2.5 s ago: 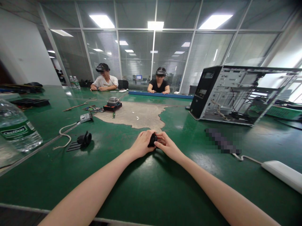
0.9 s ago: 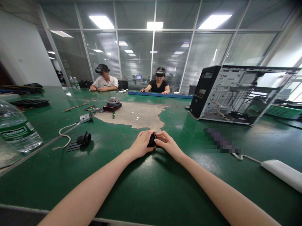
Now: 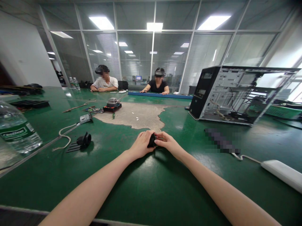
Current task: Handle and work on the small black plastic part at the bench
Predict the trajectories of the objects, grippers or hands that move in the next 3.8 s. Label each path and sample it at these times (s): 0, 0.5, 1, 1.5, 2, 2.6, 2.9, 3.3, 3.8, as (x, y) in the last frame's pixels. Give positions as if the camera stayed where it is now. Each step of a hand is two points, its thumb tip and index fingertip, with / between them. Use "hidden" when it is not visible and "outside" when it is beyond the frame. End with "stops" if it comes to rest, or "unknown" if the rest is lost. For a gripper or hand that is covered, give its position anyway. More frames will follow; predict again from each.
right hand: (155, 142)/(155, 136) (155, 143)/(156, 137) (155, 143)/(156, 137) (155, 143)/(156, 137) (160, 137)/(161, 134) (154, 142)/(155, 137) (154, 140)/(155, 137) (192, 128)/(198, 123) unknown

